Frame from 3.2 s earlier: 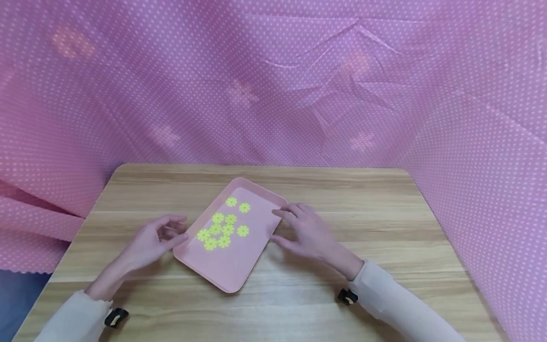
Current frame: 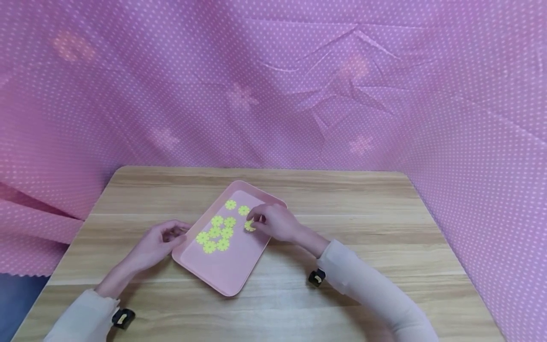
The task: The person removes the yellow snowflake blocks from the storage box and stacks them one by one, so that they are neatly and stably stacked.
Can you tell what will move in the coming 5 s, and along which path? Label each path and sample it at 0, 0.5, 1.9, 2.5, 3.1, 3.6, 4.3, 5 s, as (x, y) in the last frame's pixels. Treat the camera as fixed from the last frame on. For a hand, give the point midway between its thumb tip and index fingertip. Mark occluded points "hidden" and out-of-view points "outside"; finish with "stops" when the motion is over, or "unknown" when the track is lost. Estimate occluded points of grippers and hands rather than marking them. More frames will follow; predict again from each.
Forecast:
yellow snowflake block: (250, 226) (263, 213) (309, 210) (309, 220) stops
left hand: (186, 232) (185, 227) (188, 221) (186, 224) (185, 232) stops
right hand: (246, 223) (260, 210) (306, 207) (306, 217) (304, 214) (280, 207) (247, 208) (238, 207)

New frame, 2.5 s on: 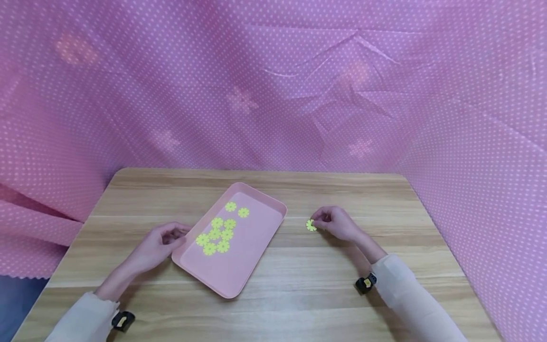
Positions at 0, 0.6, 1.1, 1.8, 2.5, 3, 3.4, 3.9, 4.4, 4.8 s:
yellow snowflake block: (244, 213) (244, 213) (244, 213) (244, 213) (244, 216) (243, 217) (243, 219) (246, 223) (249, 223) (255, 217)
right hand: (308, 223) (307, 219) (283, 213) (250, 215) (240, 215) (239, 217) (240, 220) (244, 222) (249, 219) (256, 212)

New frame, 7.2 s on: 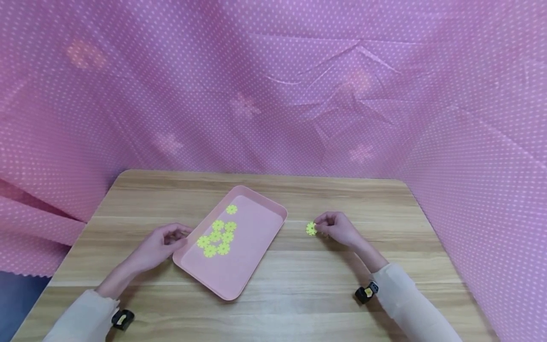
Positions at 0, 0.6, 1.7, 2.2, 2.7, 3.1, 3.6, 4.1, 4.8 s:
right hand: (311, 226) (311, 230) (300, 223) (269, 221) (245, 224) (233, 230) (230, 232) (231, 230) (240, 228)

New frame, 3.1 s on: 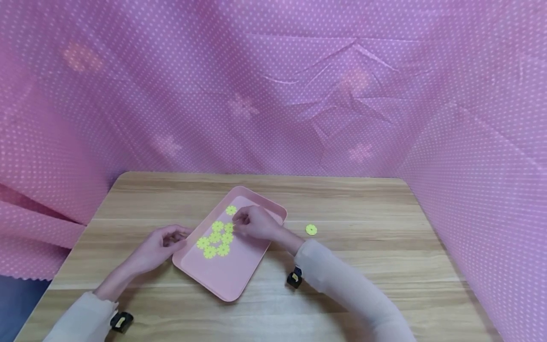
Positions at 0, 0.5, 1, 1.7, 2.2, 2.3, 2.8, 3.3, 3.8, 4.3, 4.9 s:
yellow snowflake block: (229, 228) (231, 227) (232, 225) (237, 226) (248, 220) (251, 219) (268, 220) (291, 220) (308, 224) (312, 229) (310, 232)
right hand: (230, 225) (228, 227) (229, 225) (237, 223) (248, 216) (251, 216) (268, 218) (292, 219) (308, 223) (312, 228) (311, 229)

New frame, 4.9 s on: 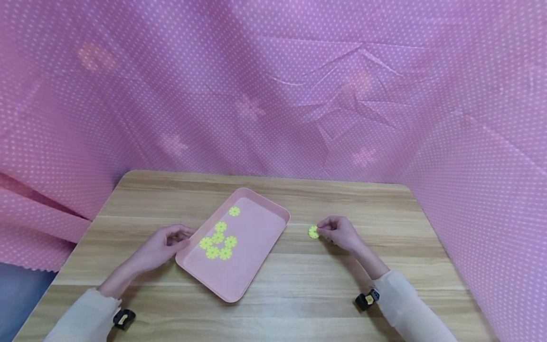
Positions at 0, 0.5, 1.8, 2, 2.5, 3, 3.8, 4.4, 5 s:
right hand: (314, 229) (313, 229) (285, 219) (272, 217) (247, 215) (236, 217) (235, 219) stops

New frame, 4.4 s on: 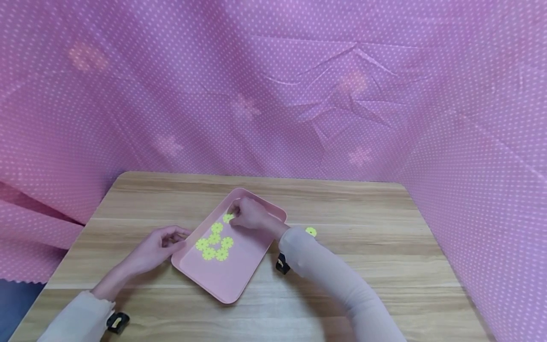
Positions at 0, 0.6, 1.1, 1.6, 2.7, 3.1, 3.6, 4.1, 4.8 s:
yellow snowflake block: (228, 219) (228, 216) (229, 217) (239, 220) (281, 218) (299, 217) (310, 227) (311, 232) (311, 234)
right hand: (227, 218) (226, 216) (228, 214) (238, 216) (280, 215) (300, 215) (309, 225) (310, 230) (311, 231)

